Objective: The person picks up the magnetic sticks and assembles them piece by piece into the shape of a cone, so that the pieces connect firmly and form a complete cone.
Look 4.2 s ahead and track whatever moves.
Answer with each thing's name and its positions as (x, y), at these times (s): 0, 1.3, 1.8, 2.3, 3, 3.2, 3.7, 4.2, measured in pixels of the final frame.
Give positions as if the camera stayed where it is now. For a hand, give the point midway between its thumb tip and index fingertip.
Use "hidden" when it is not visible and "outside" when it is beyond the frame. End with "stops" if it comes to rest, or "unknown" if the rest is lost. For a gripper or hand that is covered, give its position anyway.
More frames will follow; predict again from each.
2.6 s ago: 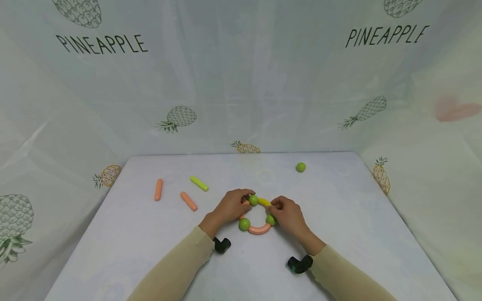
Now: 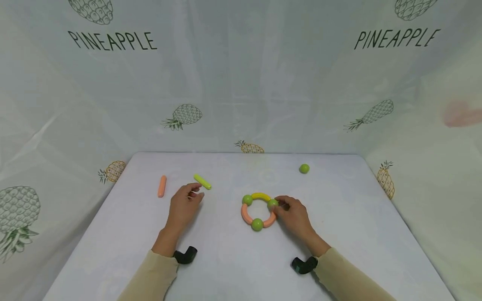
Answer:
straight pink magnetic stick: (193, 195) (192, 198) (192, 194) (193, 196) (193, 196) (193, 194) (195, 189) (231, 188)
left hand: (201, 191) (190, 194) (188, 195) (188, 198) (187, 199) (188, 198) (194, 192) (232, 191)

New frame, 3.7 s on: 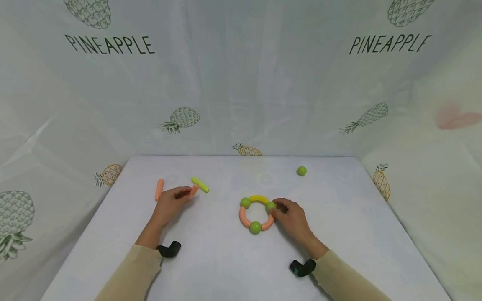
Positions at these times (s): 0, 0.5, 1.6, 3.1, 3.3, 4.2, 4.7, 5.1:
straight pink magnetic stick: (193, 191) (229, 191) (247, 193) (259, 190) stops
left hand: (191, 194) (229, 194) (248, 199) (201, 189) (179, 184) (155, 190) stops
right hand: (273, 209) (273, 209) (272, 209) (269, 222) stops

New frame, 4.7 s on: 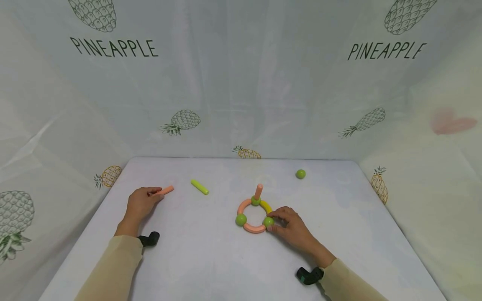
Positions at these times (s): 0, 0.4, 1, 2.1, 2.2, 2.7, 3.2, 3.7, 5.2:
straight pink magnetic stick: (258, 192) (258, 192) (258, 192) (258, 192) (258, 192) (258, 192) (261, 194) (266, 198) (275, 202)
straight pink magnetic stick: (164, 191) (164, 191) (173, 187) (236, 206) (239, 207) (243, 210) (243, 210) (243, 206) (250, 197)
left hand: (159, 194) (158, 194) (170, 191) (238, 210) (240, 211) (244, 215) (244, 218) (243, 214) (200, 187)
right hand: (269, 226) (269, 226) (268, 225) (269, 226) (269, 226) (269, 226) (268, 229) (267, 234) (275, 211)

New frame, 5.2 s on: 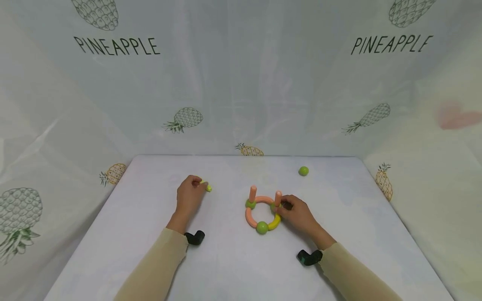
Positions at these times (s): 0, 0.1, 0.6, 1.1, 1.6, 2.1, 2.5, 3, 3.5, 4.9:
straight pink magnetic stick: (252, 194) (252, 194) (252, 194) (252, 194) (252, 194) (252, 194) (252, 194) (252, 194) (252, 194) (252, 184)
straight lime green magnetic stick: (205, 186) (204, 185) (203, 182) (204, 182) (203, 183) (204, 180) (205, 179) (214, 187) (249, 211) (246, 205)
left hand: (203, 184) (205, 184) (197, 187) (200, 185) (198, 186) (200, 184) (201, 185) (214, 193) (250, 216) (246, 216)

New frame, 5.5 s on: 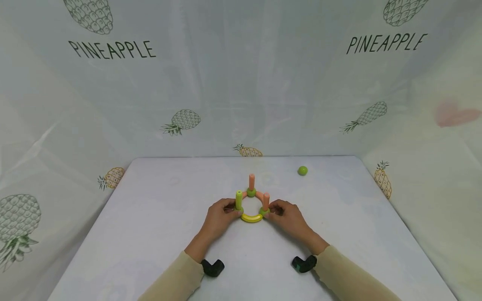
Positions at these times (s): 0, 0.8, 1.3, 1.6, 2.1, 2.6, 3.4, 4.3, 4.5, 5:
green magnetic ball: (303, 171) (303, 171) (303, 171) (301, 170) (295, 166) (278, 165) (255, 169) (248, 178) stops
right hand: (268, 215) (301, 183) (305, 170) (304, 171) (299, 168) (280, 168) (256, 173) (249, 182) stops

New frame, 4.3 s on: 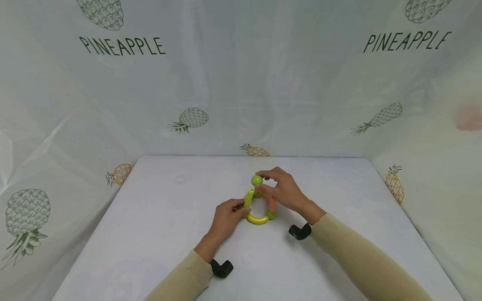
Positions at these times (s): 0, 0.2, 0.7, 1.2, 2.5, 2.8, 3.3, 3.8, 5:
straight pink magnetic stick: (273, 205) (273, 205) (273, 205) (273, 205) (271, 199) (268, 198) (267, 199) stops
left hand: (249, 207) (250, 206) (250, 206) (251, 206) (262, 185) stops
right hand: (257, 183) (256, 185) (256, 187) (257, 186) (271, 216) (271, 216) (270, 215) (270, 213) (266, 207)

